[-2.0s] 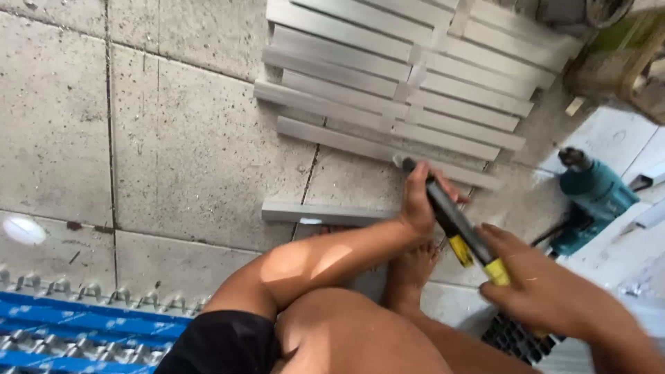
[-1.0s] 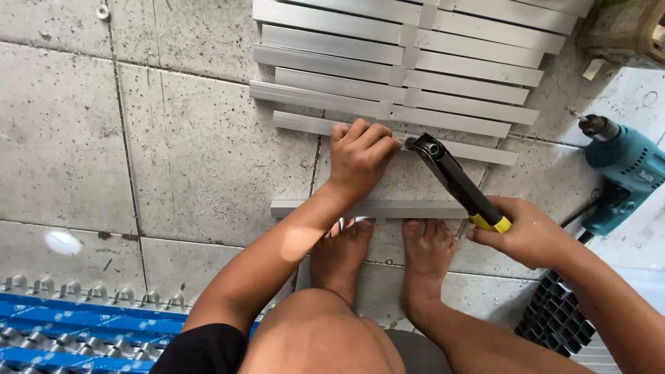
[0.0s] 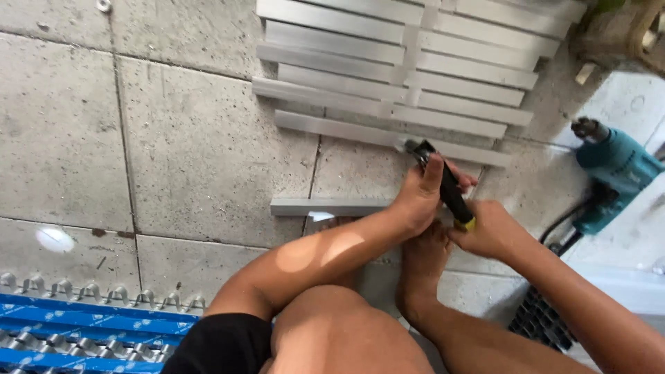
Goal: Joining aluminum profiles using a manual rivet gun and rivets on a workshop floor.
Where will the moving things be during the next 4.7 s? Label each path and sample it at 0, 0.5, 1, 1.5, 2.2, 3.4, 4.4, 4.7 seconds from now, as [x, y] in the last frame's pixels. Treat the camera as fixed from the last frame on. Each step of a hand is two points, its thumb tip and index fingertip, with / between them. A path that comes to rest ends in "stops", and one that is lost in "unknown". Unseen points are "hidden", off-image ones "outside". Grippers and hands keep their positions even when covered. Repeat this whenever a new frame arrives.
black rivet gun with yellow grips: [445, 185] [449, 185] [483, 164] [367, 214] [446, 219] [493, 180] [442, 167] [439, 163]
left hand: [437, 152]/[460, 174] [433, 147]/[476, 178] [490, 211]/[492, 147] [375, 240]/[362, 206] [436, 233]/[436, 214] [382, 120]/[394, 94] [375, 101]/[373, 110] [367, 98]/[371, 109]
right hand: [448, 234]/[463, 224] [448, 229]/[467, 233] [523, 268]/[531, 255] unknown

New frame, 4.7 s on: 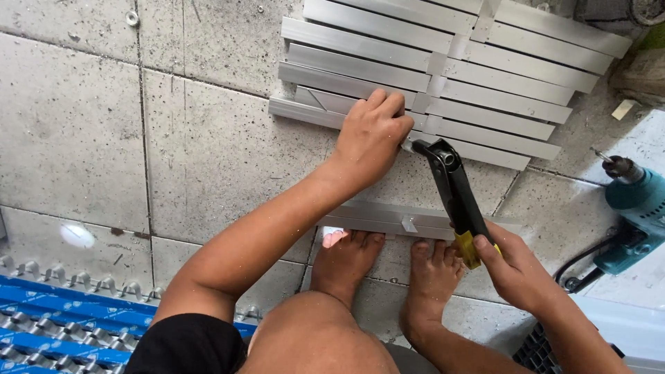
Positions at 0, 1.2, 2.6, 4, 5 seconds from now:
left hand: [388, 125]/[391, 137] [379, 132]/[392, 140] [423, 139]/[465, 174] [467, 130]/[462, 166] [418, 127]/[453, 170]
right hand: [477, 237]/[457, 234] [479, 238]/[461, 236] [462, 259]/[478, 253] [427, 259]/[437, 246] [452, 244]/[468, 234]

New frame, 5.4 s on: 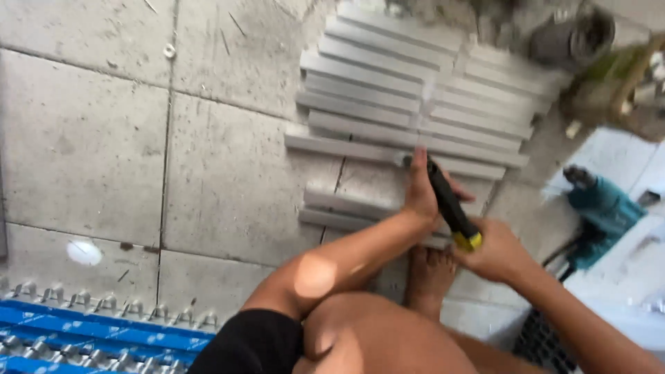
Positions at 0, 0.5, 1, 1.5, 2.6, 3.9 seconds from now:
black rivet gun with yellow grips: [449, 203] [460, 215] [398, 261] [422, 234] [463, 245] [490, 202]
aluminum profile: [395, 156] [422, 205] stops
left hand: [416, 156]/[446, 188] [475, 258]/[449, 220] [406, 295]/[397, 259] [421, 269]/[400, 234] [444, 252]/[450, 235] [507, 241]/[498, 200]
right hand: [453, 254]/[461, 247] [507, 302]/[508, 287] outside [520, 25]/[523, 27] [497, 191]/[497, 189] [508, 232]/[488, 175]

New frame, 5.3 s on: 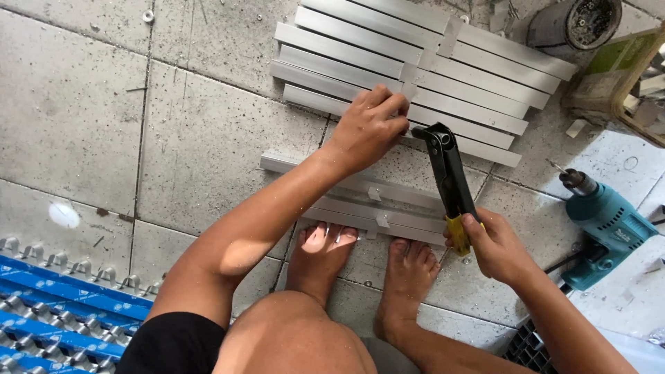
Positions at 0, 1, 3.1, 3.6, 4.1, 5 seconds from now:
black rivet gun with yellow grips: [450, 182] [454, 170] [403, 132] [320, 180] [397, 220] [446, 167]
aluminum profile: [402, 127] [405, 191] stops
left hand: [401, 128]/[401, 130] [431, 125]/[461, 154] [405, 162]/[380, 111] [337, 202]/[308, 172] [394, 251]/[378, 215] [479, 153]/[458, 160]
right hand: [461, 208]/[458, 235] [460, 223]/[469, 214] unknown

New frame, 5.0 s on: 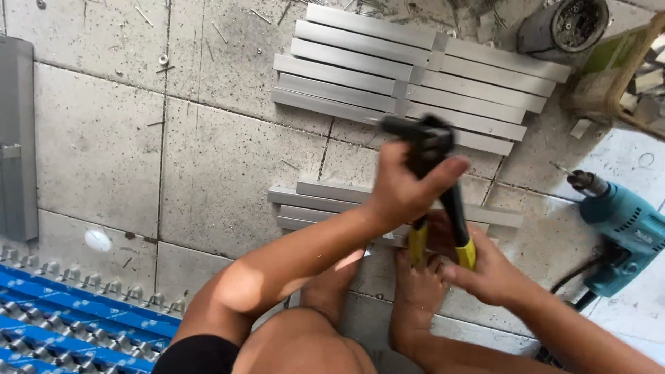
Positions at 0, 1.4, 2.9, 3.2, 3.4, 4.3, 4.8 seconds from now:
black rivet gun with yellow grips: [439, 182] [450, 209] [441, 209] [440, 207] [435, 199] [440, 202] [443, 203]
aluminum profile: [384, 118] [392, 160] [389, 162] [388, 162] [389, 162] [379, 154] [379, 154]
left hand: [464, 169]/[447, 176] [396, 168]/[401, 156] [386, 165]/[408, 124] [386, 165]/[406, 125] [385, 165]/[406, 126] [395, 151]/[427, 173] [401, 155]/[435, 179]
right hand: [450, 275]/[429, 219] [472, 253]/[458, 233] [469, 241]/[456, 240] [469, 239]/[464, 253] [462, 232]/[471, 256] [456, 260]/[472, 242] [457, 264]/[474, 241]

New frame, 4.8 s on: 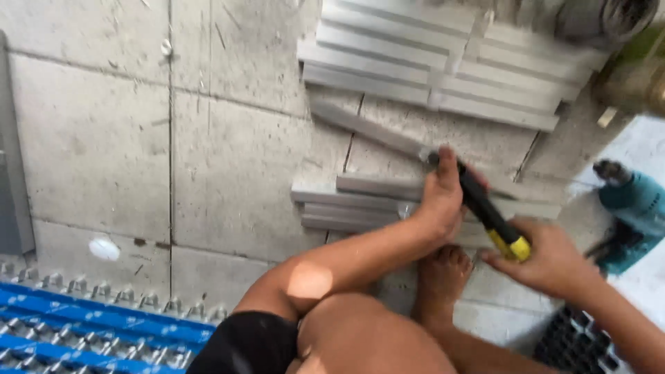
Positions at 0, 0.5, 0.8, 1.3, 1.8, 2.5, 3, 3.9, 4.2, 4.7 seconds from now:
black rivet gun with yellow grips: [480, 203] [479, 214] [472, 204] [459, 191] [414, 227] [477, 247] [489, 180] [508, 195] [492, 190] [483, 195]
aluminum profile: [430, 99] [430, 99] [430, 99] [430, 99] [430, 99] [430, 99] [430, 99] [424, 119] [421, 135] [421, 134]
left hand: [442, 156]/[473, 179] [438, 160]/[466, 178] [436, 159]/[461, 178] [474, 213]/[441, 168] [424, 253]/[403, 212] [454, 270]/[454, 242] [535, 165]/[504, 165] [426, 129]/[436, 121] [435, 144]/[431, 139] [425, 143]/[427, 146]
right hand: [491, 262]/[506, 239] [512, 275]/[517, 222] [478, 249]/[486, 237] [521, 266]/[533, 256] outside [534, 220]/[520, 215] [493, 280]/[464, 210] [512, 253]/[494, 239] [509, 245]/[488, 234] [508, 240]/[485, 236]

